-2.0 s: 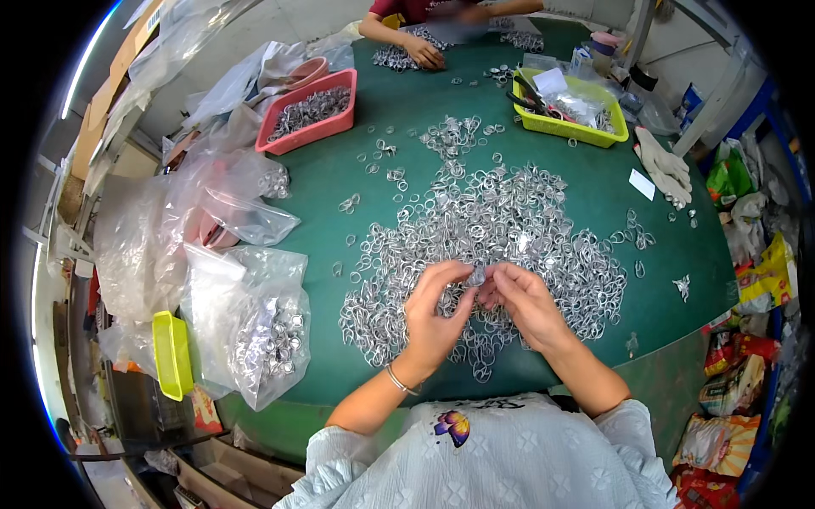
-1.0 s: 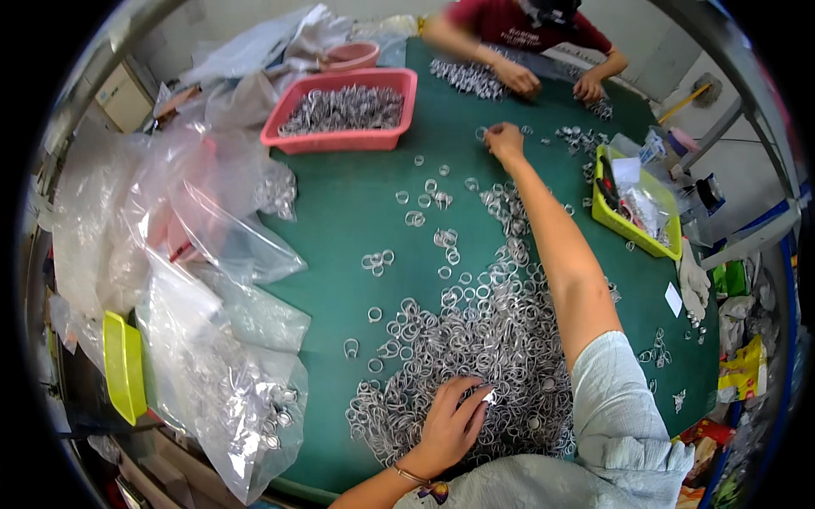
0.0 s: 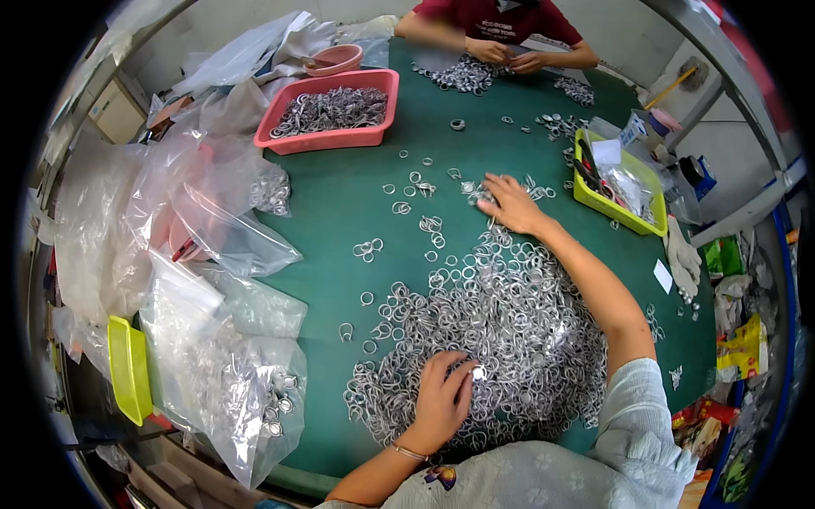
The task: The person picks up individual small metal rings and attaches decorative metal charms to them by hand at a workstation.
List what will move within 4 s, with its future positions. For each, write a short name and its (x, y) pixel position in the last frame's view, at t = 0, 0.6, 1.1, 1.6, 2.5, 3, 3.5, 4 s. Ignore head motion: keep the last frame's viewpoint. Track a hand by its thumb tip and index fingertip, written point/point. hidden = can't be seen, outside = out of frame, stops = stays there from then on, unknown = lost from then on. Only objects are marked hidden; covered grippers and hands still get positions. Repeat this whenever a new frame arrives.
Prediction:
left hand: (468, 380)/(473, 363) (475, 396)/(482, 365) (401, 171)/(385, 151) (477, 274)/(496, 255) (502, 315)/(502, 285) (508, 389)/(524, 373) (523, 431)/(533, 420) (513, 421)/(533, 418)
right hand: (478, 208)/(482, 184) (527, 348)/(527, 326) (528, 210)/(539, 181) (513, 286)/(509, 264) (518, 338)/(520, 311) (540, 389)/(544, 383) (535, 305)/(537, 295) (539, 438)/(537, 430)

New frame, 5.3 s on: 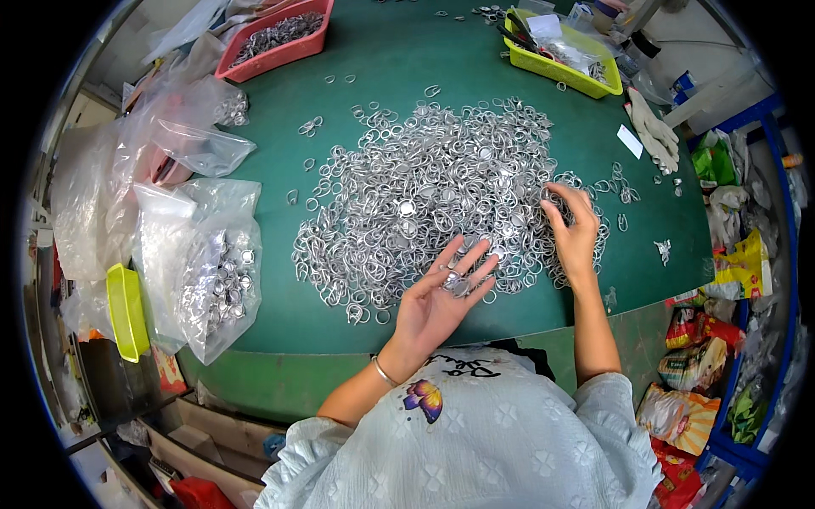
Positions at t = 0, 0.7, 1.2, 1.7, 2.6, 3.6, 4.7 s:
bunch of silver charm rings: (456, 280) (467, 309) (481, 299) (486, 309) (489, 308) (496, 311) (500, 319)
left hand: (445, 266)/(464, 236) (466, 285)/(481, 290) (470, 280)/(489, 275) (479, 288)/(494, 280) (499, 287)/(508, 271) (505, 288)/(516, 278) (506, 292)/(524, 293)
right hand: (548, 203)/(551, 187) (525, 229)/(530, 212) (517, 208)/(523, 196) (557, 194)/(559, 196) (517, 235)/(520, 202) (569, 205)/(564, 199) (567, 200)/(562, 185)

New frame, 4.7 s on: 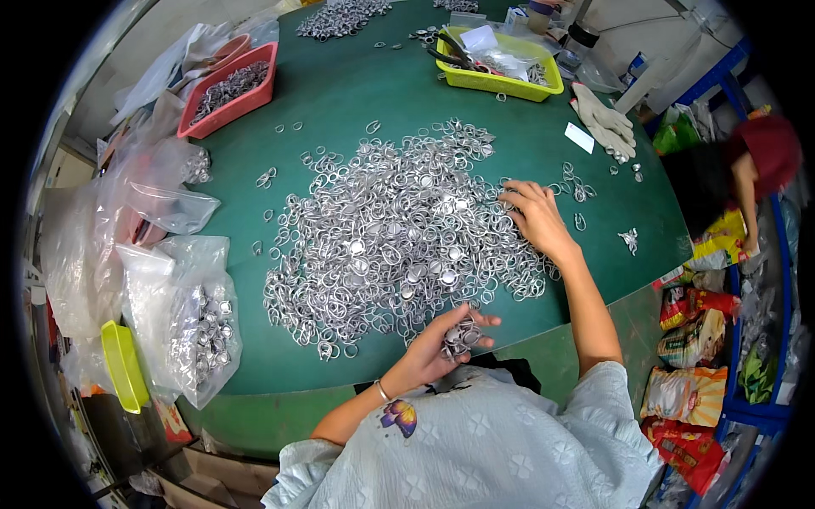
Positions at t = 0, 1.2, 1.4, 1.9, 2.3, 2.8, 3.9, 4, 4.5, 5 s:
left hand: (462, 312)/(482, 310) (454, 311)/(473, 303) (437, 296)/(468, 292) (442, 320)/(460, 318) (445, 318)/(460, 319) (442, 311)/(454, 316) (443, 313)/(452, 315) (442, 313)/(453, 314) (444, 306)/(472, 300) (453, 328)/(470, 317)
right hand: (516, 211)/(508, 197) (483, 236)/(487, 230) (480, 296)/(475, 282) (464, 277)/(461, 264) (484, 248)/(490, 238) (487, 238)/(493, 228) (514, 233)/(516, 210) (518, 228)/(519, 208) (470, 308)/(459, 295) (449, 279)/(441, 262)

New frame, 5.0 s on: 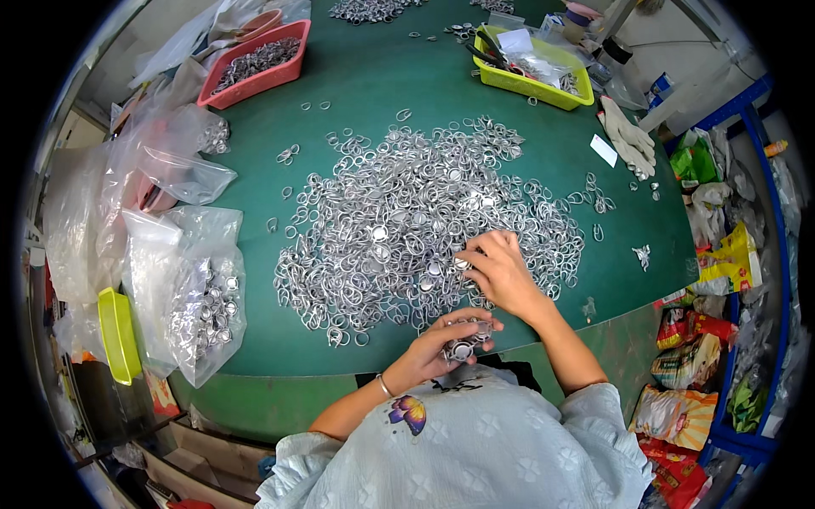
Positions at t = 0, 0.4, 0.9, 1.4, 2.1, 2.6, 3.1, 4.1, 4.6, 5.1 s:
bunch of silver charm rings: (465, 344) (465, 333) (467, 341) (462, 336) (463, 331) (463, 330) (463, 331) (474, 307) (470, 304) (470, 301)
left hand: (470, 324)/(488, 314) (459, 302)/(487, 303) (458, 305)/(485, 321) (456, 305)/(482, 309) (457, 305)/(482, 304) (457, 305)/(481, 304) (457, 304)/(480, 304) (475, 278)/(485, 272) (486, 279)/(487, 273) (468, 263)/(491, 270)
right hand: (470, 275)/(465, 257) (505, 252)/(489, 253) (479, 270)/(469, 258) (483, 255)/(481, 243) (493, 255)/(498, 237) (517, 240)/(513, 220) (523, 242)/(522, 225) (519, 259)/(519, 250) (507, 269)/(504, 255) (492, 287)/(485, 274)

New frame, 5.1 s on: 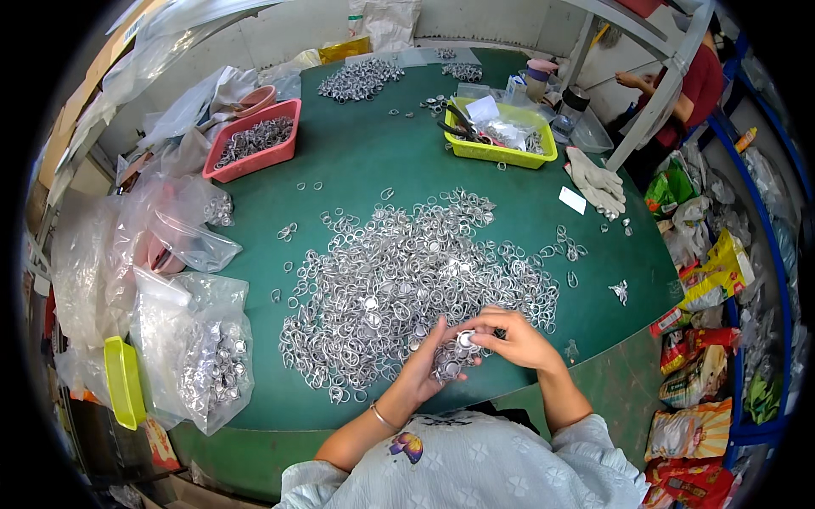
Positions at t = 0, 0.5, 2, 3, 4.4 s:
bunch of silver charm rings: (455, 355) (454, 379) (457, 342) (448, 339) (447, 340)
left hand: (449, 322)/(472, 326) (456, 365)/(472, 343) (453, 324)/(467, 323) (439, 323)/(450, 318) (439, 323)/(454, 317)
right hand: (473, 341)/(465, 330) (484, 288)/(487, 260) (535, 143)/(538, 143) (523, 100)/(525, 98) (522, 166)/(525, 155)

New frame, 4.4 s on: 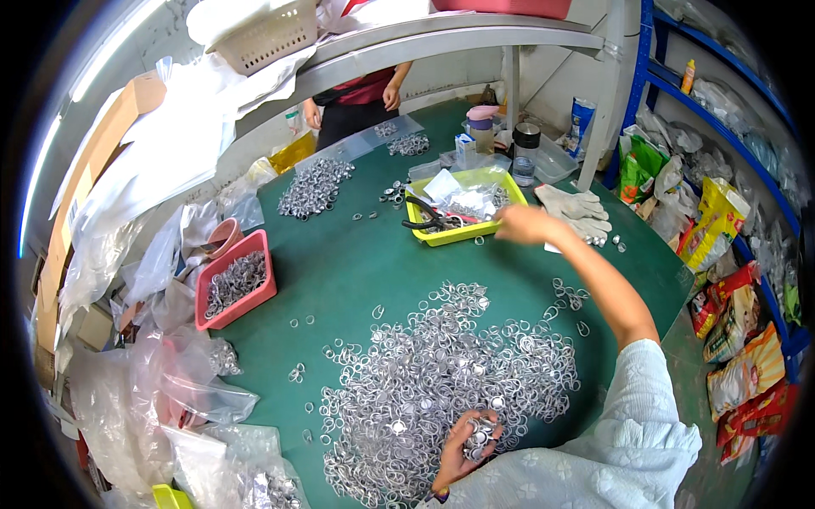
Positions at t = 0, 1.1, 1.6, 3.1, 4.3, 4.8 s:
bunch of silver charm rings: (479, 438) (514, 471) (506, 426) (491, 432) (272, 507) (282, 502)
left hand: (467, 426)/(479, 414) (507, 455)/(522, 445) (499, 409)/(514, 392) (463, 409)/(494, 399) outside (428, 483)/(452, 465)
right hand: (499, 238)/(498, 223) (563, 350)/(544, 324) (488, 291)/(488, 285) (505, 422)/(496, 409) (495, 468)/(489, 464) (473, 484)/(463, 479)

